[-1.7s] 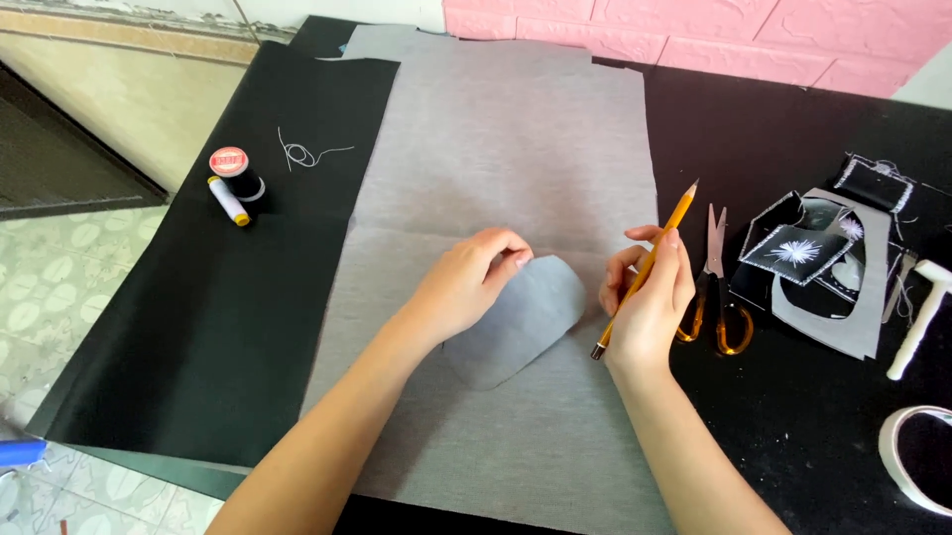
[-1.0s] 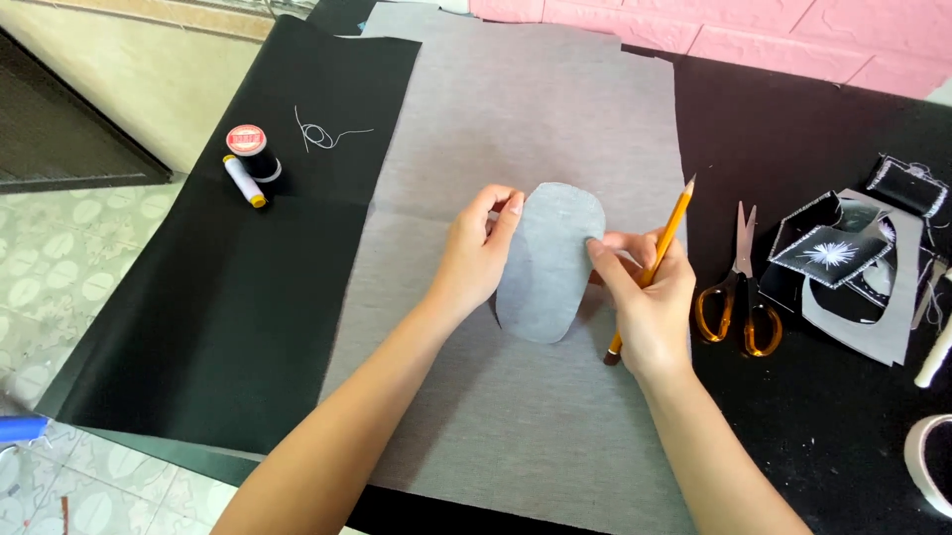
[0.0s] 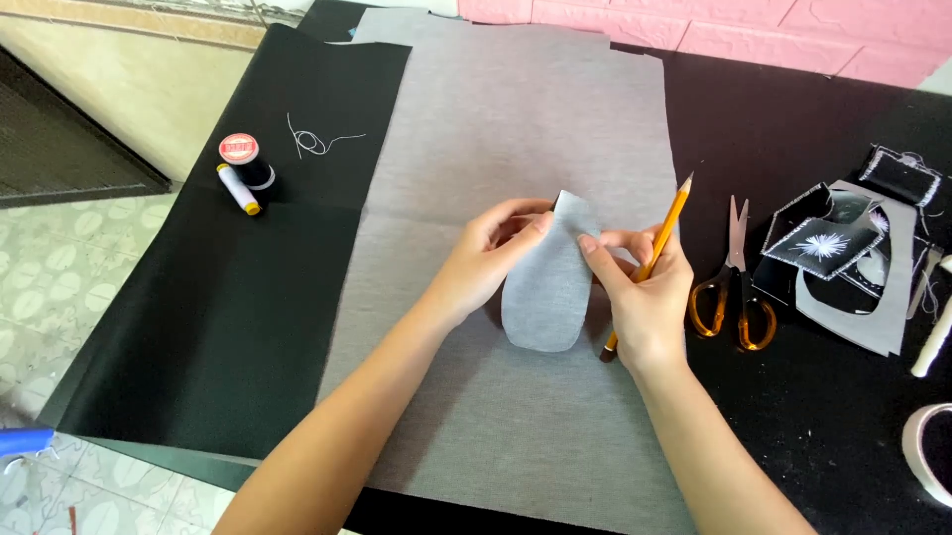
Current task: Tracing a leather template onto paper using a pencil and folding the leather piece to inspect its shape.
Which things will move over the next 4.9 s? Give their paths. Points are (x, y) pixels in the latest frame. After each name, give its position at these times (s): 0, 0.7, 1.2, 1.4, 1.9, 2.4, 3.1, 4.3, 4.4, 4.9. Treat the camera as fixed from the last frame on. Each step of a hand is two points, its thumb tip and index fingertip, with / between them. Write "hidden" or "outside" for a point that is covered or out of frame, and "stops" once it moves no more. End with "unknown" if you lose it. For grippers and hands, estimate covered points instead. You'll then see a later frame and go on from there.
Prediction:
oval black and gray leather piece: (549, 273) (555, 283) (562, 290) (562, 289) (561, 269) (543, 225) (556, 228) (543, 235) stops
yellow pencil: (649, 266) (646, 269) (647, 264) (646, 262) (642, 262) (623, 265) (634, 263) (623, 265) (623, 265) (631, 269)
left hand: (553, 221)/(556, 204) (560, 247)/(556, 215) (562, 244)/(560, 212) (561, 242)/(560, 212) (548, 217)/(543, 202) (517, 190)/(498, 197) (548, 206)/(534, 180) (533, 203)/(517, 180) stops
right hand: (584, 237)/(630, 255) (584, 242)/(633, 264) (584, 239)/(632, 257) (583, 240)/(631, 259) (572, 240)/(623, 259) (545, 270)/(611, 263) (558, 247)/(615, 260) (553, 253)/(610, 260) stops

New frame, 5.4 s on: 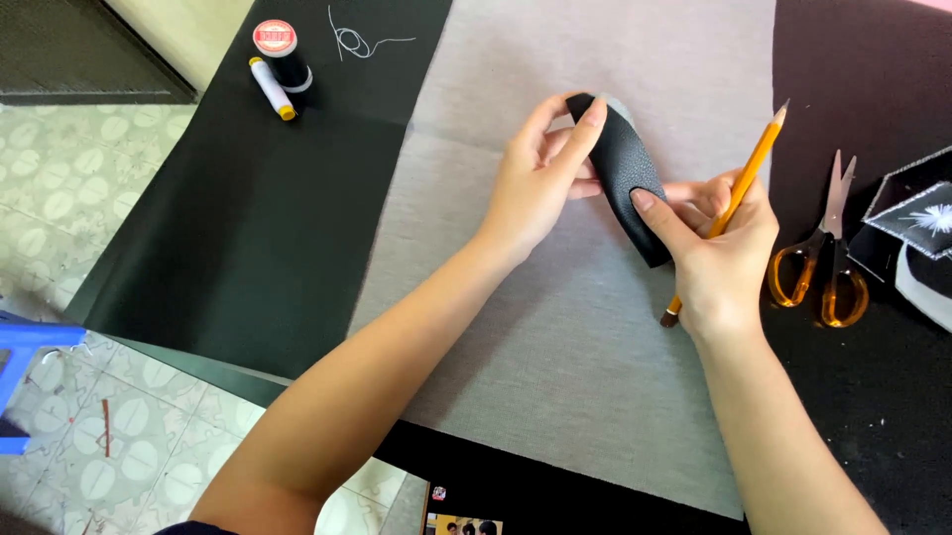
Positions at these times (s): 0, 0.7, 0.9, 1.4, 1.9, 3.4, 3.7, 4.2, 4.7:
oval black and gray leather piece: (623, 174) (602, 133) (615, 139) (630, 146) (644, 154) (651, 165) (651, 168) (647, 177) (653, 180)
yellow pencil: (726, 214) (732, 218) (742, 219) (747, 215) (745, 217) (742, 220) (748, 219) (753, 219) (767, 220)
left hand: (601, 113)/(604, 108) (559, 101)/(527, 60) (547, 91)/(537, 51) (552, 72)/(596, 32) (654, 161)/(622, 90) (646, 153)/(647, 103) (638, 158)/(630, 121) (632, 175)/(614, 130) (650, 160)/(650, 144)
right hand: (644, 200)/(713, 212) (684, 180)/(721, 210) (669, 191)/(726, 206) (669, 188)/(731, 215) (688, 174)/(726, 207) (671, 178)/(713, 210) (680, 176)/(724, 210) (678, 174)/(720, 192) (677, 170)/(723, 194)

